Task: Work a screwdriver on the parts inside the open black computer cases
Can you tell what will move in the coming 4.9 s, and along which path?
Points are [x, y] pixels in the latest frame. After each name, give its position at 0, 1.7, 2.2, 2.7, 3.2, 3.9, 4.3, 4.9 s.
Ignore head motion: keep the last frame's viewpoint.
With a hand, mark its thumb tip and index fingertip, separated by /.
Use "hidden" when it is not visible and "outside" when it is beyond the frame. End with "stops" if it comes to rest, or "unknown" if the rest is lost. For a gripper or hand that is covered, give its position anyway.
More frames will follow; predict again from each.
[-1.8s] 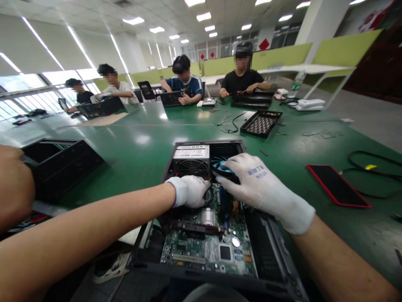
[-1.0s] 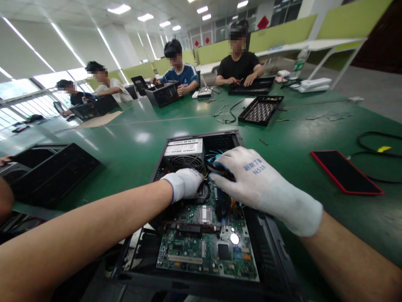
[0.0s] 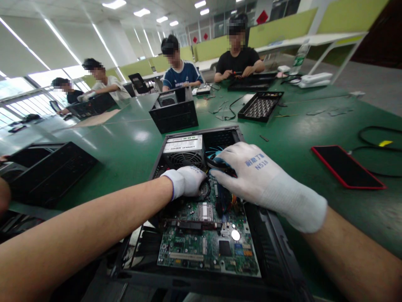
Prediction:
open black computer case with green motherboard: [204, 214] [165, 201] [108, 178] [49, 175] stops
open black computer case with dark motherboard: [174, 112] [174, 112] [174, 112] [171, 115] [174, 124] [183, 173] [195, 190] [197, 204]
blue-handled screwdriver: hidden [148, 253] [144, 237] [142, 228] [141, 222] [108, 235] [162, 243] [167, 277]
left hand: [199, 193]/[203, 185] [145, 253]/[139, 257] unknown
right hand: [212, 173]/[219, 164] [209, 169]/[209, 155] [117, 168]/[119, 159] [159, 126]/[160, 118] [171, 125]/[177, 120] [209, 211]/[207, 197] [226, 259]/[216, 242] [206, 247]/[209, 222]

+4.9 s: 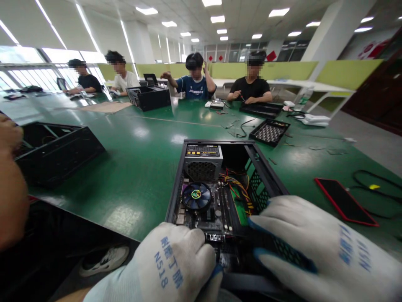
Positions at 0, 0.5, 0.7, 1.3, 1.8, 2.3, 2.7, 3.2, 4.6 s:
open black computer case with dark motherboard: [229, 210] [233, 218] stops
round black CPU fan with yellow label: [197, 196] [194, 196] [196, 195] [234, 170] [241, 169] hidden hidden hidden hidden
left hand: [222, 264]/[207, 275] [217, 266]/[205, 276] [217, 266]/[202, 275] [218, 267]/[204, 272] [209, 262]/[202, 269] [215, 199]/[216, 191] [204, 200]/[210, 188] [202, 201]/[209, 187] [204, 198]/[204, 191]
right hand: [259, 248]/[250, 228] [203, 203]/[205, 205] [206, 208]/[207, 210] [239, 182]/[237, 180] [233, 171]/[238, 167] [248, 177]/[246, 173] [250, 179]/[248, 175] stops

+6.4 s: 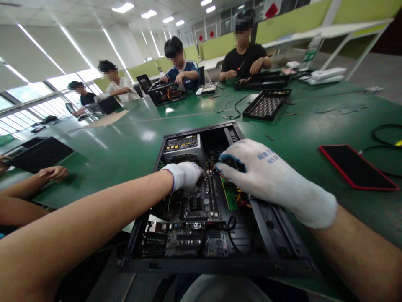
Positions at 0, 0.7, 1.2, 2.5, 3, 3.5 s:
open black computer case with dark motherboard: [210, 204] [210, 204] [210, 204] [91, 193] [41, 174] [41, 174]
large black computer case with blue motherboard: [168, 92] [168, 92] [168, 92] [168, 92] [122, 119] [139, 123]
blue-handled screwdriver: hidden hidden hidden [127, 247] [138, 212] [148, 210]
left hand: [194, 190]/[198, 178] [194, 190]/[198, 179] [194, 193]/[197, 181] [128, 243]/[129, 244] [141, 205]/[146, 208] [148, 204]/[151, 207]

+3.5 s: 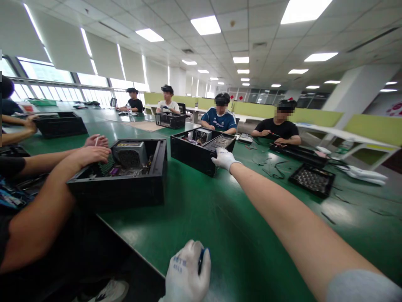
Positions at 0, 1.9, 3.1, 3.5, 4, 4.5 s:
large black computer case with blue motherboard: [202, 149] outside outside outside outside outside
blue-handled screwdriver: [201, 259] outside outside stops
black CPU cooler fan: hidden [282, 239] [252, 225] [252, 223] [272, 216] [273, 209]
left hand: [204, 250]/[203, 256] outside outside outside outside outside
right hand: [212, 158]/[214, 152] outside/[361, 275] [251, 233]/[245, 210] [250, 232]/[245, 206] [271, 228]/[269, 207] [270, 208]/[270, 203]

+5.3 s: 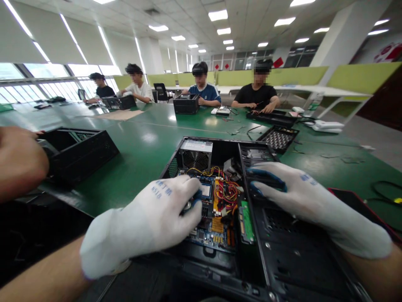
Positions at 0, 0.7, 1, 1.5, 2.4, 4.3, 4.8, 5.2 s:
large black computer case with blue motherboard: [226, 220] [236, 216] [236, 218] [236, 218] [236, 218] [220, 208] [142, 187] [100, 165]
blue-handled screwdriver: [193, 201] hidden hidden hidden hidden [188, 230] [107, 255] [156, 230]
left hand: [198, 200]/[197, 200] [203, 197]/[207, 189] [203, 196]/[208, 187] [205, 195]/[204, 187] [202, 196]/[205, 186] [193, 228]/[191, 233] [113, 247]/[116, 248] [162, 222]/[161, 228]
right hand: [252, 183]/[247, 171] [261, 191]/[253, 180] [261, 191]/[253, 183] [260, 192]/[252, 183] [259, 192]/[252, 183] [273, 197]/[264, 181] [170, 173]/[176, 166] [122, 158]/[128, 152]

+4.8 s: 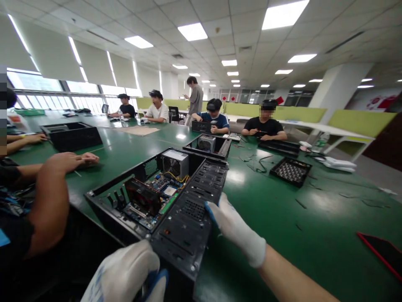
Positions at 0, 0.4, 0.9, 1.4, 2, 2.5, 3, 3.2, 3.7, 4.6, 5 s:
large black computer case with blue motherboard: [166, 206] [122, 177] [107, 166] stops
open black computer case with dark motherboard: [209, 148] [209, 148] [206, 155] [213, 171] [253, 231] [266, 257] [266, 263] [270, 266] [273, 269] [276, 271] [282, 272]
blue-handled screwdriver: [154, 281] [183, 259] [187, 249] [187, 249] [220, 256] outside outside outside outside outside outside
round black CPU fan with blue label: hidden hidden hidden hidden [249, 227] [249, 227] [249, 227] [249, 227] [239, 224] [266, 210] [281, 217]
left hand: [160, 272]/[162, 274] [190, 249]/[189, 257] [191, 242]/[190, 250] [191, 242]/[190, 248] [225, 249]/[221, 253] outside outside outside outside outside outside
right hand: [207, 196]/[206, 188] [153, 174]/[157, 169] [193, 159]/[196, 153] [216, 173]/[221, 172] outside/[302, 298] outside outside [268, 264]/[267, 250] [252, 245]/[249, 241] [264, 212]/[265, 209] [289, 219]/[284, 218]

